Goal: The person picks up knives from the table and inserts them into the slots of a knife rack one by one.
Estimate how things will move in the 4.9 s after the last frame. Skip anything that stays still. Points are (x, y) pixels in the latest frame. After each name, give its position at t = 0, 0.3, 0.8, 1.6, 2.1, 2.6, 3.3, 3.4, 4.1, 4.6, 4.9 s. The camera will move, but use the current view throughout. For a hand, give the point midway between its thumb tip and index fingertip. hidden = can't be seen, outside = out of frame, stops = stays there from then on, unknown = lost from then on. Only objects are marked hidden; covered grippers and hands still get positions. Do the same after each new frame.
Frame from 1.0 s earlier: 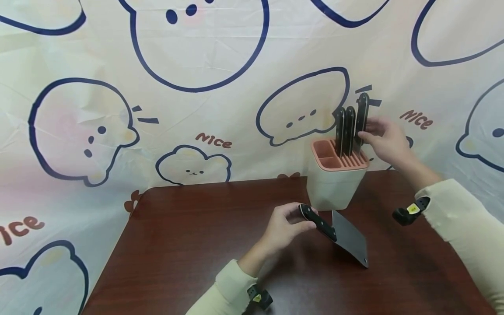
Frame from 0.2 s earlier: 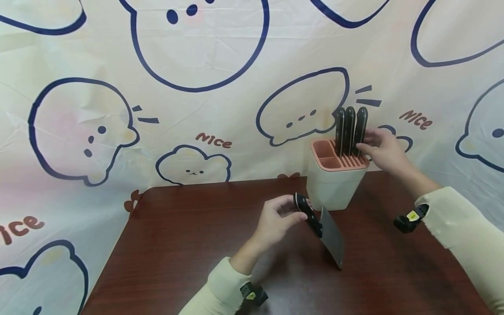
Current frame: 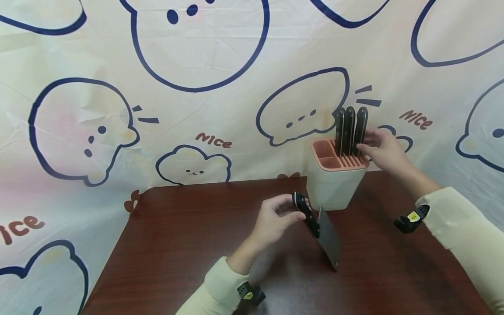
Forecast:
black-handled cleaver: (320, 230) (313, 230) (292, 223) (275, 209) (282, 193) (293, 183) (301, 180) (301, 179) (332, 180) (378, 176) (403, 166)
left hand: (302, 208) (295, 206) (279, 198) (270, 175) (278, 161) (288, 153) (292, 150) (293, 149) (284, 144) (289, 150) (297, 155)
right hand: (353, 139) (355, 139) (363, 141) (347, 152) (310, 164) (291, 171) (293, 170) (293, 171) (331, 166) (384, 163) (412, 151)

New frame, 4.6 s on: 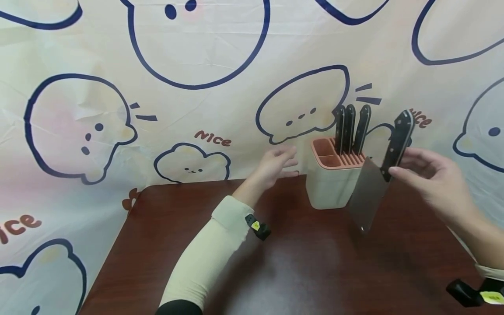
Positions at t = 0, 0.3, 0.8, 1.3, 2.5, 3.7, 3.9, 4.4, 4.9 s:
black-handled cleaver: (379, 175) (404, 164) (423, 132) (423, 107) (384, 102) (370, 135) (370, 138) stops
left hand: (289, 149) (297, 153) (308, 154) (312, 157) stops
right hand: (386, 161) (414, 149) (433, 116) (435, 87) (387, 85) (365, 130) (365, 135) (365, 141) (362, 145)

